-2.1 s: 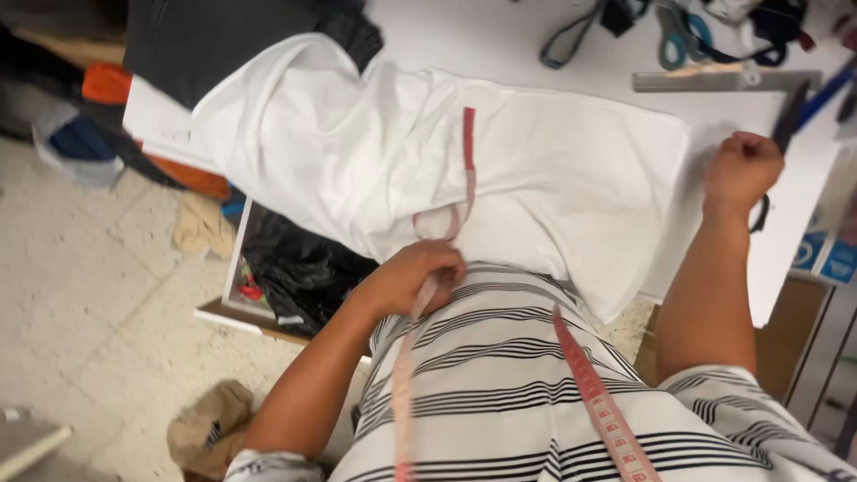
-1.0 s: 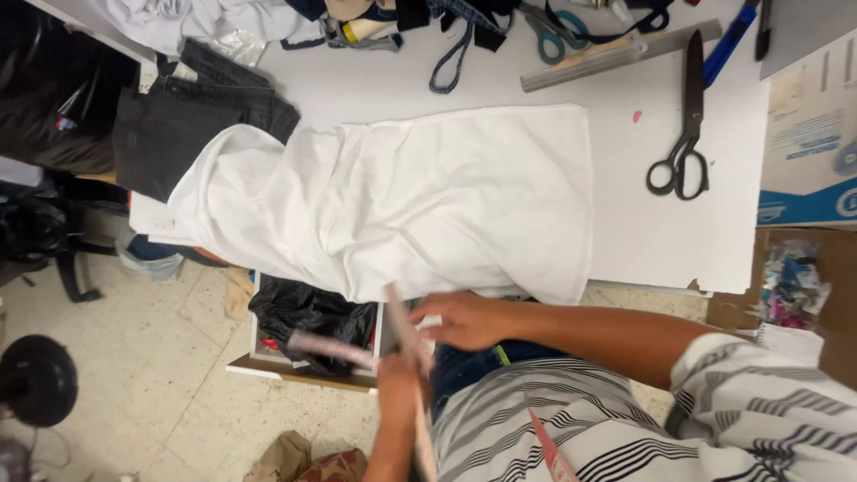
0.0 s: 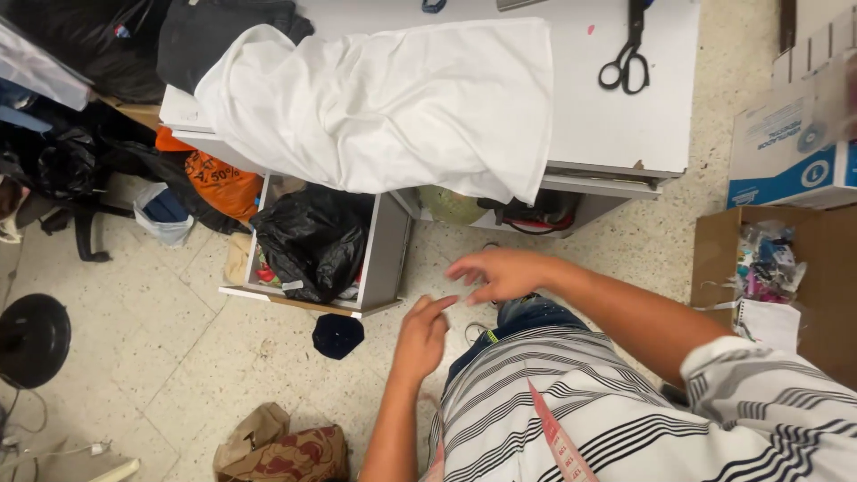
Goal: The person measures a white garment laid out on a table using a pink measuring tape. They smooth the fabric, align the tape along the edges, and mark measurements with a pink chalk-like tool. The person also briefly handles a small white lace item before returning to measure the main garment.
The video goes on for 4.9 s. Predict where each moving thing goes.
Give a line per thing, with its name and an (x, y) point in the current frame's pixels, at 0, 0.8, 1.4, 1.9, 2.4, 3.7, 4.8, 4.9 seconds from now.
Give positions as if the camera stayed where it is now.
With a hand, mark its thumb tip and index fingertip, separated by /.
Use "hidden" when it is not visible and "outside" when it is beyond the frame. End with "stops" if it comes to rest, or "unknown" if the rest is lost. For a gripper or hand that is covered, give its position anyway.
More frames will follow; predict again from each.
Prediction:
white garment: (382, 110) (382, 110) (383, 114) (377, 96) (405, 103) (394, 67) stops
pink measuring tape: (437, 458) (507, 195) (553, 169) (551, 156) (544, 169) (545, 140) (523, 147) (522, 143)
left hand: (439, 317)/(458, 298) (488, 127)/(491, 111) (544, 17)/(543, 19) outside (448, 15)/(439, 17) (557, 38)/(557, 5) (538, 34)/(550, 13) (534, 46)/(552, 18)
right hand: (471, 305)/(446, 276) (572, 81)/(578, 94) (554, 13)/(553, 6) outside (559, 10)/(561, 9) outside (551, 17)/(547, 17) (544, 17)/(548, 18)

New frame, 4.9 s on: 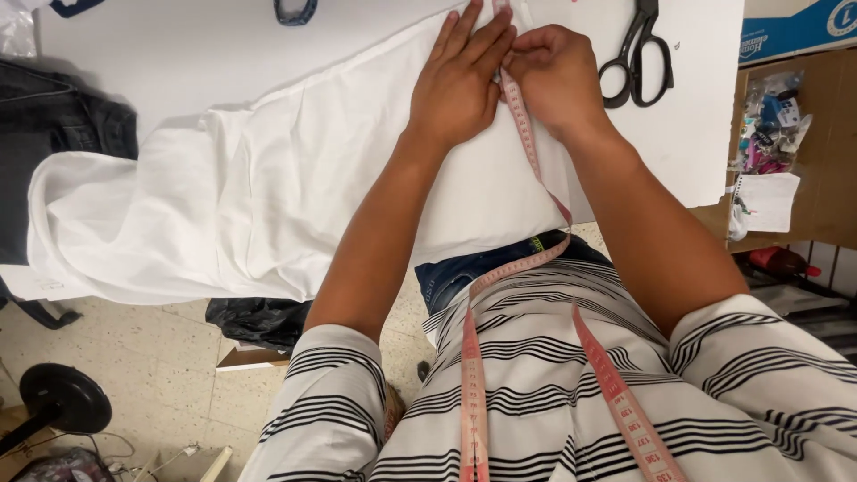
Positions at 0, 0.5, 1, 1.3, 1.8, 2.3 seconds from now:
left hand: (493, 78)/(513, 28) (468, 56)/(474, 2) (494, 57)/(513, 25) (485, 63)/(504, 12) (487, 67)/(511, 18) (491, 70)/(517, 21)
right hand: (506, 56)/(511, 48) (536, 61)/(519, 67) (513, 75)/(497, 98) (508, 70)/(496, 99) (514, 70)/(499, 95) (516, 76)/(500, 99)

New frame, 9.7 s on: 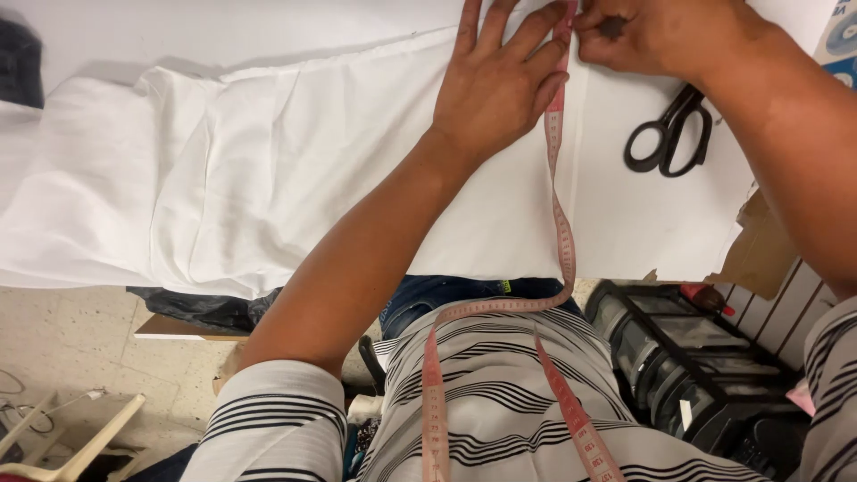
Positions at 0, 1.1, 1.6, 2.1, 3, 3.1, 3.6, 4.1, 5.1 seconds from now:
pink measuring tape: (502, 305) (511, 312) (523, 303) (451, 367) stops
small pink tailor's chalk: (573, 19) hidden (630, 87) (571, 36) (557, 42) (561, 41) (580, 36) hidden hidden
left hand: (561, 68)/(564, 32) (562, 74)/(559, 39) (572, 110)/(555, 99) (558, 77)/(552, 15) (566, 87)/(556, 12) (565, 90)/(553, 11) stops
right hand: (594, 41)/(586, 38) outside (633, 97)/(631, 77) (581, 42)/(573, 38) (568, 47)/(557, 42) (570, 44)/(576, 46) (589, 42)/(583, 34) (583, 69)/(602, 55) (597, 42)/(592, 31)

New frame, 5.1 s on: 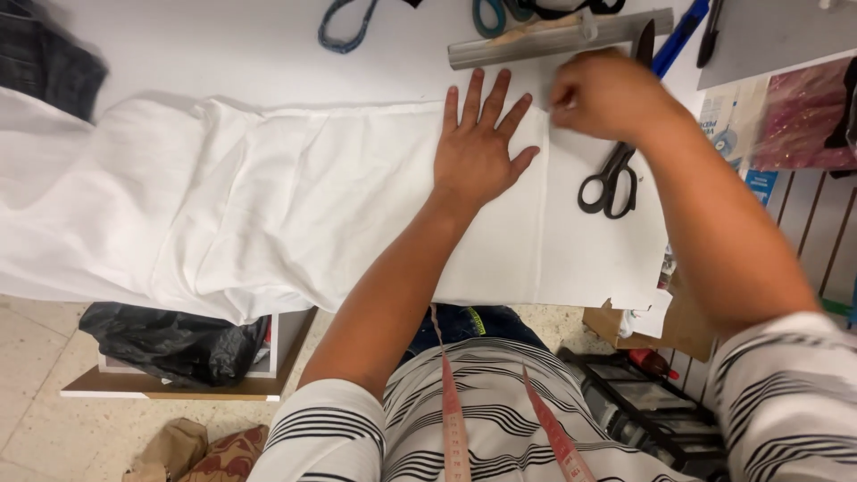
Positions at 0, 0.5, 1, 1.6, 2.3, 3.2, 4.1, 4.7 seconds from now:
pink measuring tape: (449, 382) (449, 382) outside outside stops
left hand: (537, 149)/(527, 95) (520, 238)/(531, 212) (368, 420)/(375, 445) outside outside outside/(414, 480) outside outside/(428, 478)
right hand: (561, 116)/(556, 110) (594, 129)/(596, 112) (704, 136)/(648, 118) (490, 393)/(484, 344) outside/(475, 453) (528, 447)/(514, 409) (523, 448)/(507, 412) (514, 429)/(502, 390)

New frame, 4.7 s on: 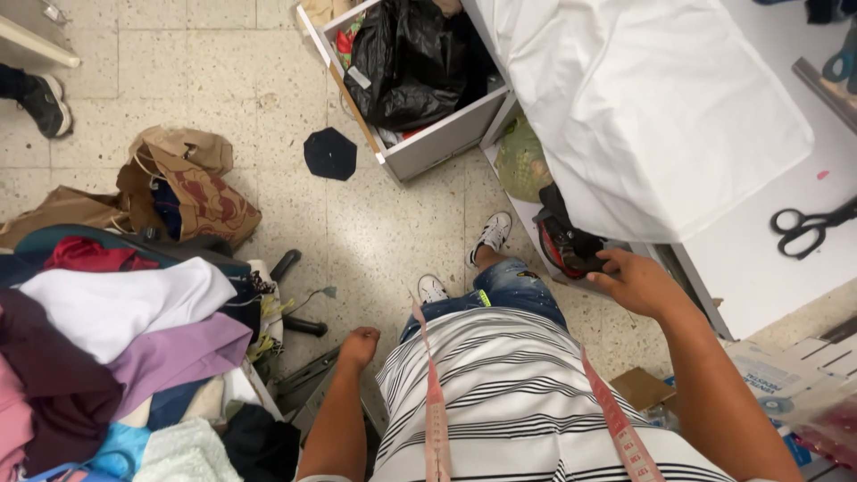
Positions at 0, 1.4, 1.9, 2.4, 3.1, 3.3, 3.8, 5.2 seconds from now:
white garment: (643, 107) outside outside outside outside outside outside outside
left hand: (380, 328)/(377, 331) outside outside outside outside outside outside outside
right hand: (593, 277)/(600, 258) outside outside (684, 29)/(729, 39) (744, 14)/(802, 13) outside outside outside

